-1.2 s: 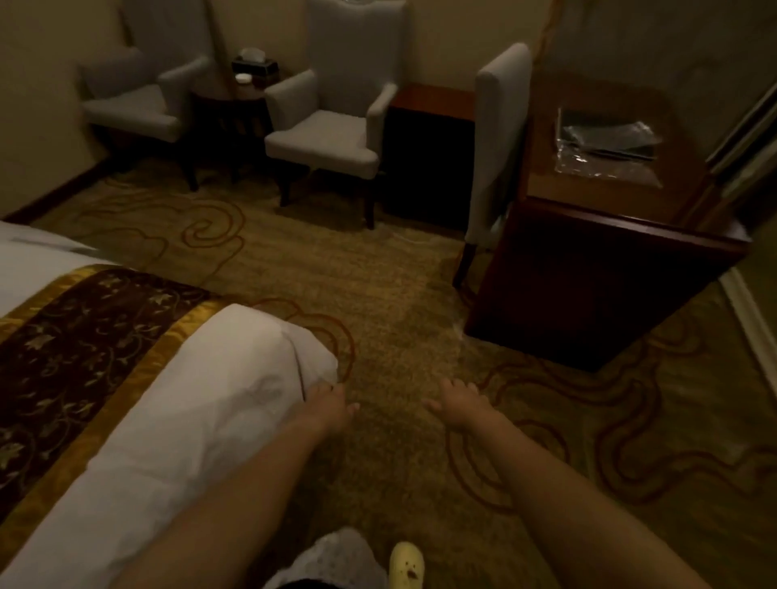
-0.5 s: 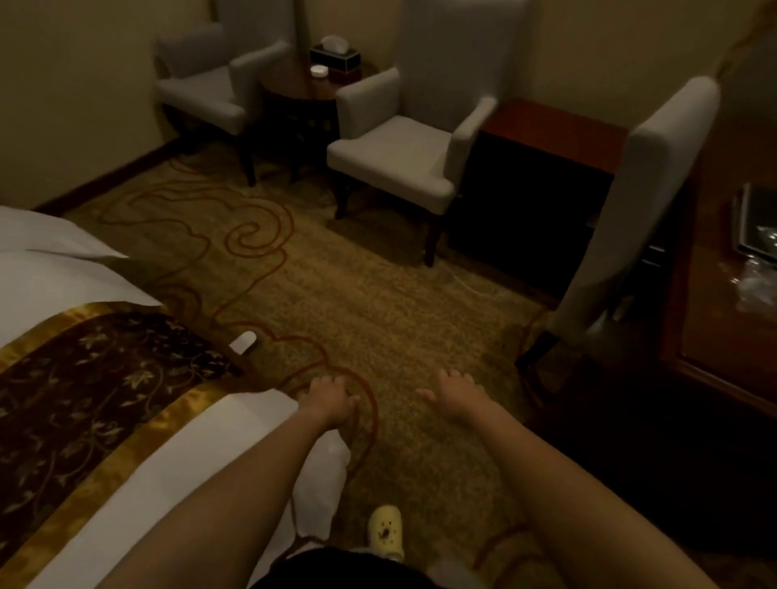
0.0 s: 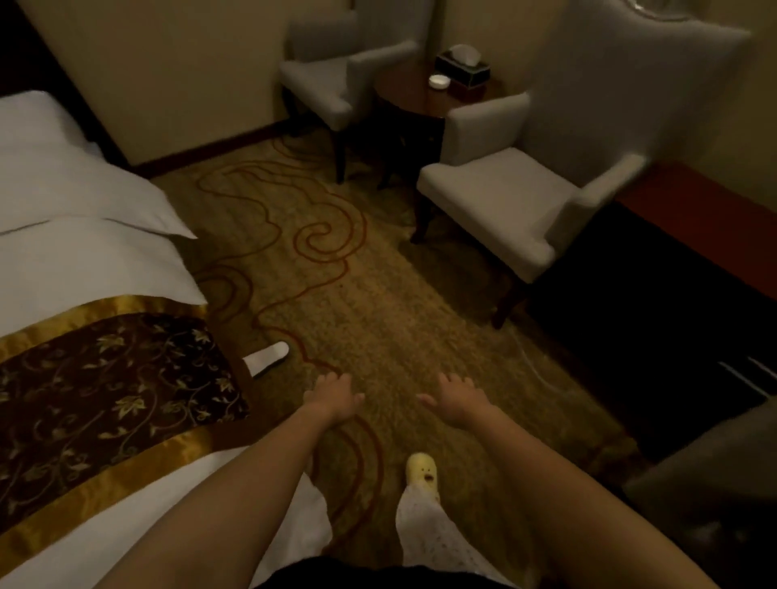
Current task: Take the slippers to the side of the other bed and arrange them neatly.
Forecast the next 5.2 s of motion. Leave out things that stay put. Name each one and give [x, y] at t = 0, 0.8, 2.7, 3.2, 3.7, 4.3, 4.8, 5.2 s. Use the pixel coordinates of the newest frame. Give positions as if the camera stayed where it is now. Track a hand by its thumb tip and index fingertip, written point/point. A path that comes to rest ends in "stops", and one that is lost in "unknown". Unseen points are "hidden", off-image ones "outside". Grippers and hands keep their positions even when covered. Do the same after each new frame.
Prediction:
white slipper with dark trim: [266, 357] [266, 357] [259, 361] [255, 351] [246, 338] [249, 330] stops
white slipper with dark trim: hidden hidden hidden [257, 367] [266, 361] [267, 350] [253, 351] [268, 360]
left hand: [363, 392]/[347, 377] [294, 289]/[278, 299] [272, 370]/[272, 383] [262, 363]/[262, 367] [270, 368]/[269, 375] [265, 361]/[262, 364] [262, 383]/[258, 372] [269, 369]/[264, 378]
right hand: [417, 395]/[436, 375] [322, 256]/[328, 248] [264, 361]/[252, 355] [255, 350]/[249, 352] [246, 332]/[246, 330] [252, 344]/[246, 356] [255, 347]/[247, 355] [270, 356]/[264, 363]

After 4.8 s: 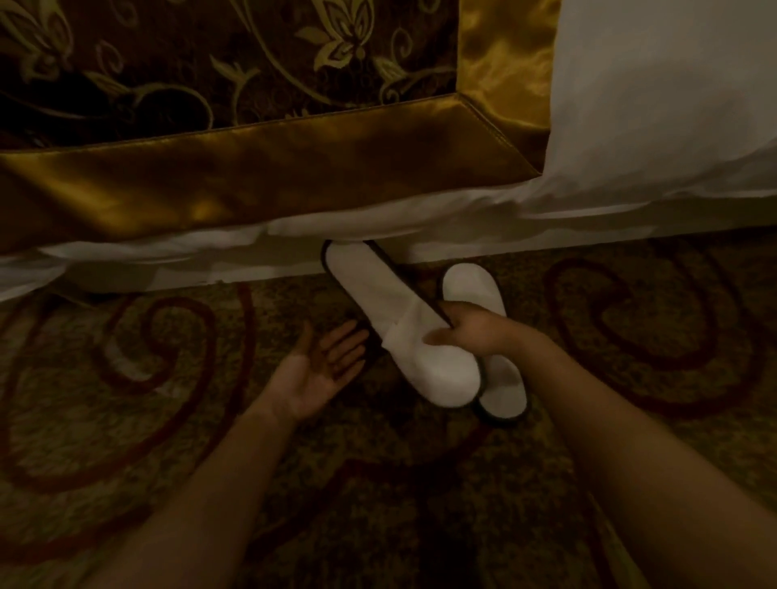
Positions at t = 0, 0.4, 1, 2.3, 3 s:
white slipper with dark trim: [488, 340] [488, 340] [488, 340] [456, 328] [485, 348]
white slipper with dark trim: [401, 323] [377, 360] [350, 356] stops
left hand: [312, 320]/[355, 326] [357, 355]/[352, 343] [341, 358]/[319, 344] [396, 326]/[382, 324] [400, 362]/[383, 338]
right hand: [419, 334]/[413, 314] [386, 369]/[395, 356] [372, 362]/[388, 340] [479, 353]/[485, 286] [497, 333]/[508, 311]

